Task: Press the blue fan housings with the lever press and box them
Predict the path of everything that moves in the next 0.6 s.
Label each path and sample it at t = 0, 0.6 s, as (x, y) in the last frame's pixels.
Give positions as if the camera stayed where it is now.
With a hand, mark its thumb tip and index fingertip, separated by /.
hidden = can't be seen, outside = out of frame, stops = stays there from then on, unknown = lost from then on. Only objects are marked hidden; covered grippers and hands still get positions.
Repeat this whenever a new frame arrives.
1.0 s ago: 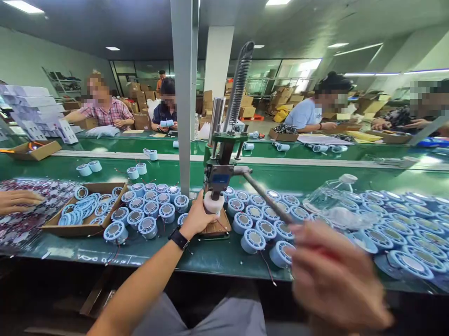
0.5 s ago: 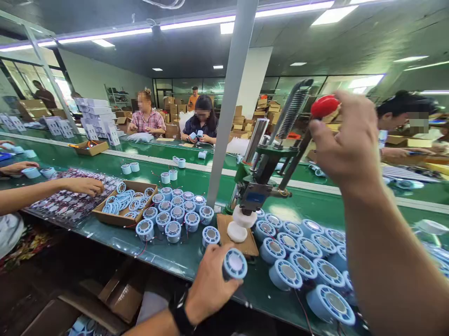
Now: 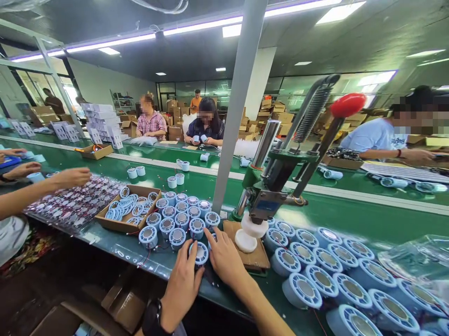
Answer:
blue fan housing: (199, 254) (198, 266)
left hand: (195, 264)/(199, 242) (193, 275)/(190, 249)
right hand: (215, 248)/(203, 228) (200, 250)/(200, 236)

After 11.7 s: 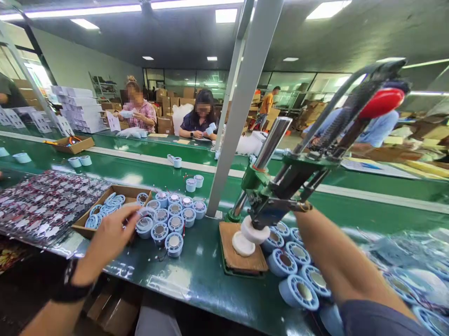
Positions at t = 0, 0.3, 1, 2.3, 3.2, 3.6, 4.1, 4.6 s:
press lever with red knob: (351, 138) (351, 138) (351, 138) (351, 138) (351, 138) (351, 138) (339, 151) (331, 288)
blue fan housing: hidden (411, 276) hidden (224, 289) (222, 286) (218, 284) (251, 246) (248, 246)
blue fan housing: hidden (380, 241) (199, 229) stops
blue slotted ring cover: (130, 220) (197, 278) (185, 280) (224, 283) (222, 281) (219, 280) hidden hidden
left hand: (140, 216)/(144, 211) (190, 272)/(194, 264) (186, 290)/(186, 269) (220, 293)/(222, 261) (217, 292)/(222, 260) (221, 288)/(219, 261) (262, 249)/(256, 229) (257, 254)/(246, 220)

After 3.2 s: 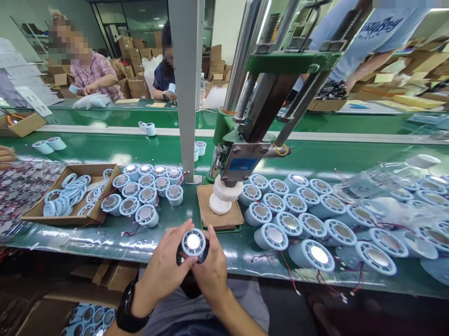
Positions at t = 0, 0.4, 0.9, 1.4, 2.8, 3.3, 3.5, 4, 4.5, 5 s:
press lever with red knob: (319, 70) (319, 70) (319, 54) (300, 233) (332, 43) stops
blue fan housing: (193, 246) (192, 243) (220, 202) (220, 203) (178, 210) stops
blue slotted ring cover: (193, 242) (192, 239) hidden hidden (178, 207) stops
blue fan housing: hidden hidden hidden hidden hidden hidden hidden (151, 244) (145, 233) (176, 247)
blue fan housing: hidden hidden hidden hidden hidden hidden hidden (136, 268) (102, 226) (102, 226)
blue slotted ring cover: hidden hidden hidden hidden hidden hidden (64, 187) (6, 239) (122, 280) (147, 257)
left hand: (189, 252)/(193, 223) (194, 247)/(193, 223) (232, 205)/(228, 186) (229, 210)/(219, 179) (109, 203)/(116, 188) (88, 200)/(92, 193) (66, 189)/(69, 185) (5, 239)/(8, 229) (125, 272)/(134, 264) (142, 246)/(147, 243)
right hand: (189, 247)/(212, 226) (211, 245)/(205, 220) outside outside/(333, 330) unknown

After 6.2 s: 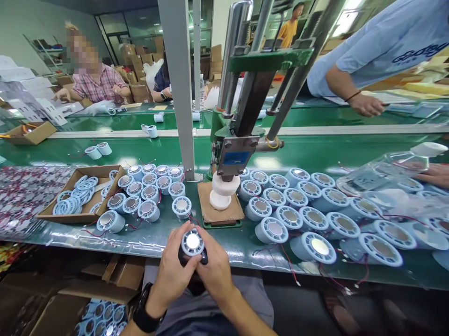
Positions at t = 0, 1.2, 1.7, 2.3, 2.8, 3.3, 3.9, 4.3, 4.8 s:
press lever with red knob: (305, 61) (314, 29) (322, 32) (353, 44) (302, 38) (306, 46) stops
blue fan housing: (182, 208) (182, 208) (182, 208) (182, 208) (182, 208) (176, 215) (169, 217) (171, 205) (172, 203)
blue slotted ring cover: (182, 205) (182, 205) (182, 205) (182, 205) (182, 205) (176, 213) (168, 214) (170, 203) (172, 200)
blue fan housing: (192, 246) (201, 216) (220, 196) (220, 197) (219, 195) (219, 197) (191, 216) (191, 201) (191, 201)
blue slotted ring cover: (192, 242) (201, 212) hidden hidden hidden hidden (190, 213) (191, 198) (191, 198)
left hand: (195, 251)/(191, 223) (208, 229)/(201, 205) (232, 202)/(225, 183) (231, 203)/(222, 178) (210, 179)/(218, 180) (180, 229)/(191, 216) (124, 230)/(140, 213) (87, 196)/(92, 194) (113, 193)/(110, 189)

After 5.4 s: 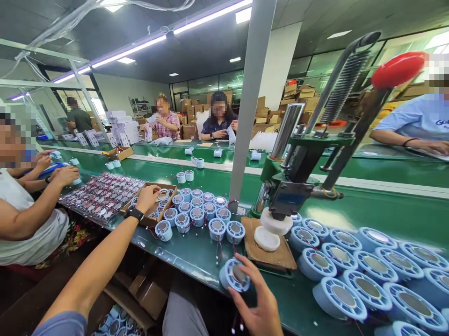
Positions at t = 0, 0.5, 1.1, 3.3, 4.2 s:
press lever with red knob: (365, 121) (365, 121) (365, 121) (421, 264) (388, 121)
blue fan housing: (234, 275) (255, 275) (249, 281) (271, 231) (222, 250)
blue slotted ring cover: (159, 193) (202, 256) (249, 276) hidden (223, 247)
left hand: (161, 192)/(162, 192) (197, 249)/(199, 244) (247, 287)/(245, 254) (280, 241)/(261, 211) (223, 256)/(222, 241)
right hand: (235, 282)/(237, 267) (250, 280)/(251, 266) (248, 286)/(255, 265) (442, 315)/(437, 330) (304, 223)/(288, 206)

